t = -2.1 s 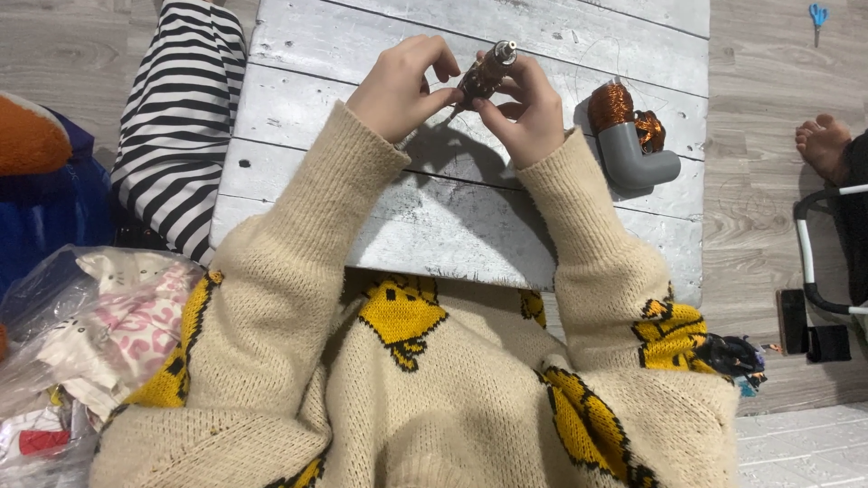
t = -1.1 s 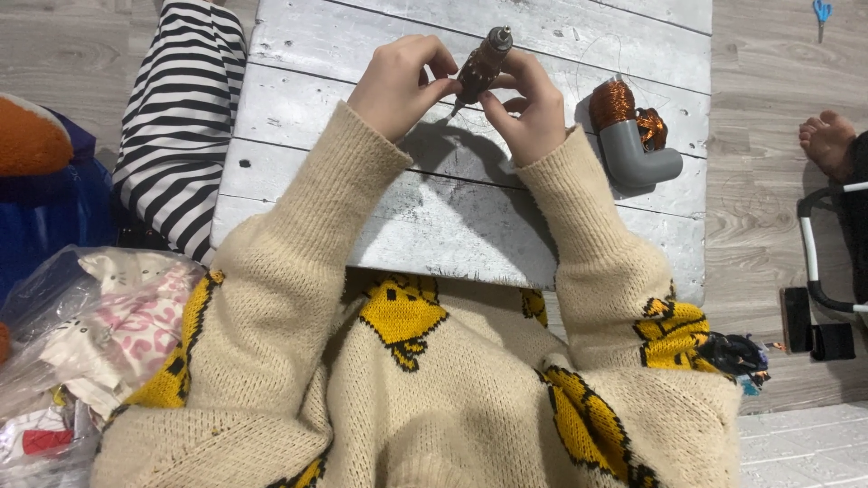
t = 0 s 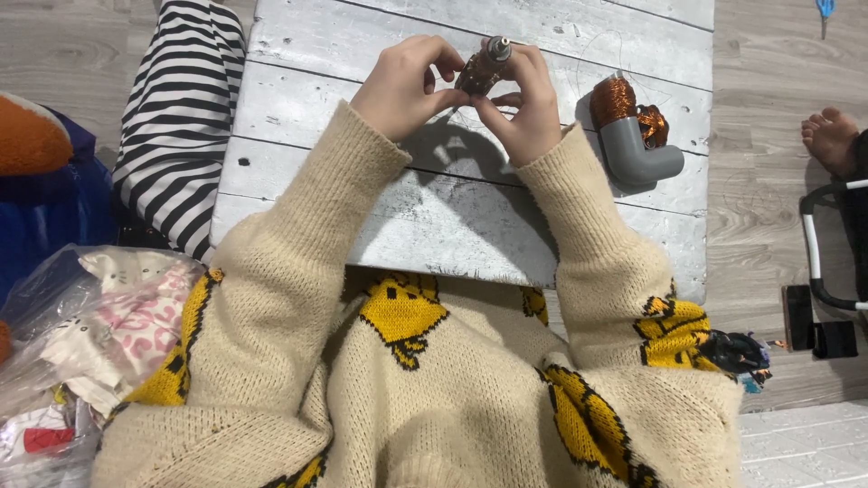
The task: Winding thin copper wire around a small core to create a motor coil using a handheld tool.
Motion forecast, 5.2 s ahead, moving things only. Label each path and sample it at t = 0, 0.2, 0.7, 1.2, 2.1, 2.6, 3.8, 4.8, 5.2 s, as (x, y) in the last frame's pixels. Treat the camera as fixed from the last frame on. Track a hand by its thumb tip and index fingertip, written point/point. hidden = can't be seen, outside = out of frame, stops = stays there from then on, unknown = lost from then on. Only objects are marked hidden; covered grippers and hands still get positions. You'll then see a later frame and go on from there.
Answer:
copper-wound motor armature: (481, 70) (482, 69) (492, 68) (489, 63) (484, 58) (486, 58) (479, 35) (459, 25) (457, 25)
left hand: (466, 98)/(456, 69) (462, 92)/(456, 70) (461, 85)/(454, 75) (457, 75)/(455, 71) (457, 80)/(453, 70) (462, 83)/(454, 70) (447, 61)/(448, 47) (432, 51)/(434, 36) (425, 46)/(429, 31)
right hand: (473, 100)/(485, 46) (481, 102)/(485, 45) (474, 94)/(496, 42) (483, 89)/(499, 40) (484, 95)/(499, 36) (474, 91)/(506, 43) (464, 70)/(499, 23) (444, 59)/(471, 7) (433, 53)/(464, 12)

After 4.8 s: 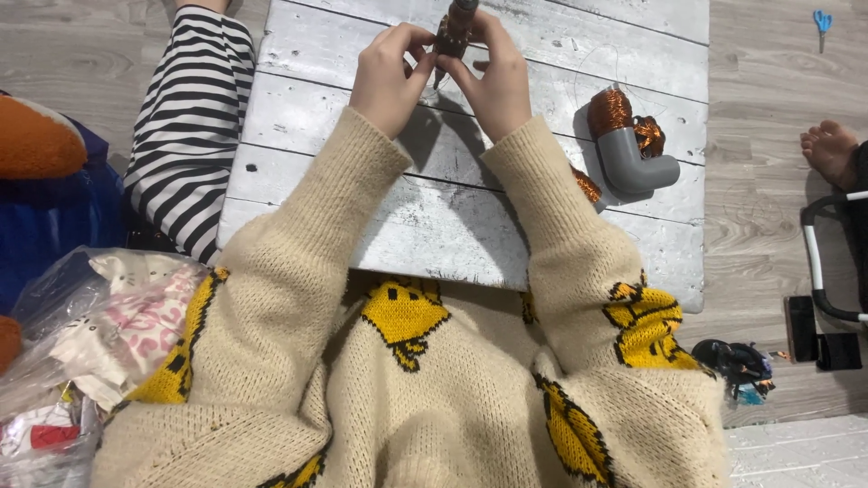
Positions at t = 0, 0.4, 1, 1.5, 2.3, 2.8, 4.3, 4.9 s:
copper-wound motor armature: (454, 33) (452, 32) (448, 31) (444, 31) (452, 31) (447, 28) (448, 36) (433, 37)
left hand: (429, 58)/(430, 43) (423, 53)/(426, 39) (420, 50)/(422, 38) (434, 60)/(426, 38) (427, 54)/(423, 47) (426, 54)/(424, 41) (429, 55)/(426, 30) (432, 50)/(425, 14)
right hand: (440, 65)/(465, 15) (430, 59)/(459, 20) (442, 66)/(448, 23) (436, 69)/(455, 25) (437, 68)/(459, 30) (435, 69)/(444, 33) (438, 72)/(450, 32) (458, 62)/(456, 27)

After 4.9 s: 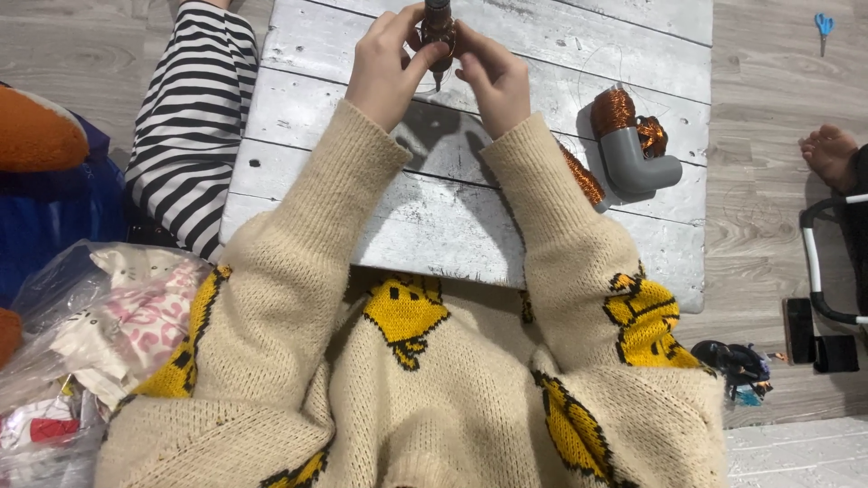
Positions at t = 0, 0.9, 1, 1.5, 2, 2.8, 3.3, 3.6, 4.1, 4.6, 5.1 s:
copper-wound motor armature: (438, 33) (444, 39) (445, 39) (445, 34) (434, 30) (437, 35) (442, 39) (449, 45) (457, 40) stops
left hand: (436, 46)/(430, 9) (439, 49)/(439, 9) (439, 49)/(440, 9) (442, 50)/(444, 8) (438, 48)/(434, 9) (437, 49)/(434, 11) (437, 60)/(443, 10) (440, 65)/(452, 20) (440, 61)/(441, 34) (432, 58)/(429, 52) (425, 58)/(427, 54)
right hand: (462, 58)/(461, 23) (497, 48)/(497, 50) (500, 49)/(502, 53) (448, 65)/(458, 74) (438, 74)/(438, 67) (443, 62)/(453, 29) (454, 56)/(461, 43) (458, 70)/(447, 30) (463, 62)/(458, 24) (454, 57)/(455, 27) (452, 59)/(455, 27)

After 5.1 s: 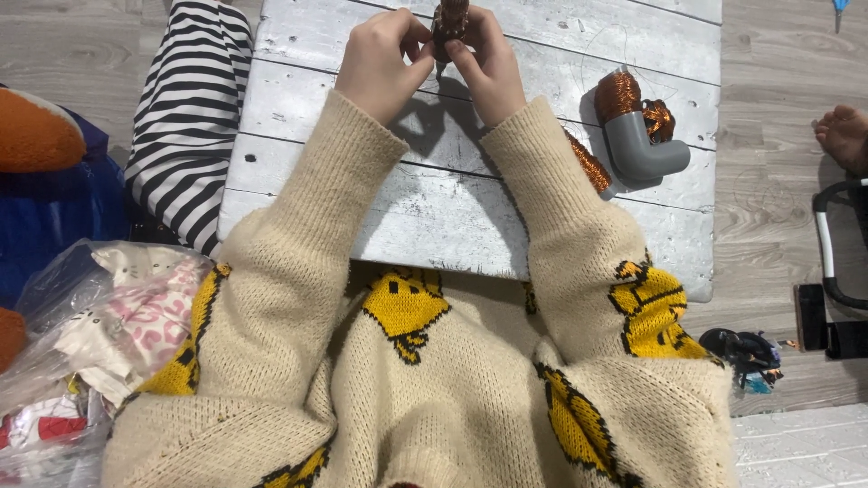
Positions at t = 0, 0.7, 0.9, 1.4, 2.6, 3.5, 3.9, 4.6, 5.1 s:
left hand: (421, 47)/(423, 43) (419, 39)/(417, 44) (421, 41)/(418, 43) (432, 46)/(434, 46) (436, 47)/(443, 34) (439, 54)/(444, 50) (437, 47)/(437, 41) (437, 45)/(435, 19) (431, 43)/(443, 14)
right hand: (449, 47)/(451, 14) (440, 55)/(451, 17) (442, 53)/(452, 19) (452, 41)/(465, 10) (461, 42)/(469, 11) (451, 42)/(469, 18) (461, 44)/(466, 12) (460, 40)/(465, 22) (455, 55)/(455, 20)

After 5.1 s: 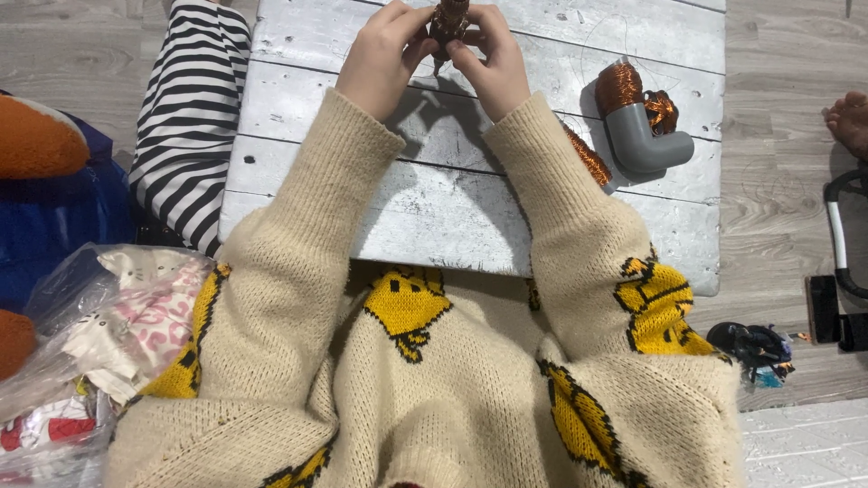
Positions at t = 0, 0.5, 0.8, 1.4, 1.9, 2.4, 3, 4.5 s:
left hand: (427, 39)/(438, 9) (423, 36)/outside (426, 35)/outside (427, 38)/outside (437, 41)/(434, 3) (432, 38)/(432, 2) (433, 47)/(438, 6) (426, 34)/(428, 30)
right hand: (452, 51)/(450, 15) (443, 50)/(458, 22) (443, 47)/(462, 22) (465, 28)/(466, 25) (459, 32)/(466, 26) (474, 25)/(468, 17) (457, 43)/(461, 17) (451, 57)/(448, 3)

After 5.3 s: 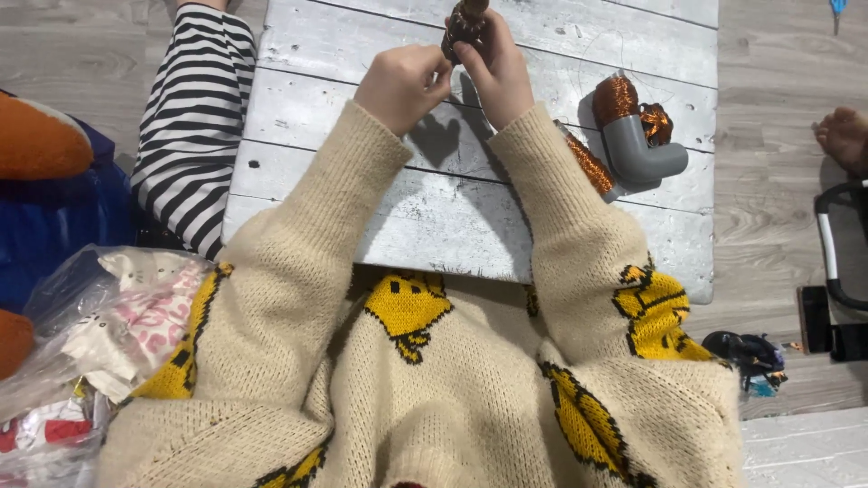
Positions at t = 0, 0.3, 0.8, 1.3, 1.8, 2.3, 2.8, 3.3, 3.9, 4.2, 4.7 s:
copper-wound motor armature: (464, 30) (475, 18) (478, 17) (474, 27) (481, 27) (471, 21) (441, 18) (438, 5) (442, 11) (451, 9) (472, 20)
left hand: (443, 66)/(442, 72) (450, 69)/(459, 62) (452, 65)/(458, 53) (460, 59)/(457, 37) (467, 61)/(462, 34) (463, 63)/(452, 33) (443, 45)/(433, 27) (450, 34)/(435, 25) (449, 37)/(436, 17) (455, 36)/(445, 22) (479, 43)/(468, 14)
right hand: (461, 49)/(466, 10) (463, 46)/(473, 14) (486, 47)/(487, 14) (476, 52)/(481, 11) (470, 49)/(481, 1) (452, 41)/(469, 13) (436, 60)/outside (429, 124)/(430, 92) (629, 240)/(612, 244) (809, 275)/(802, 291) (807, 183)/(774, 196)

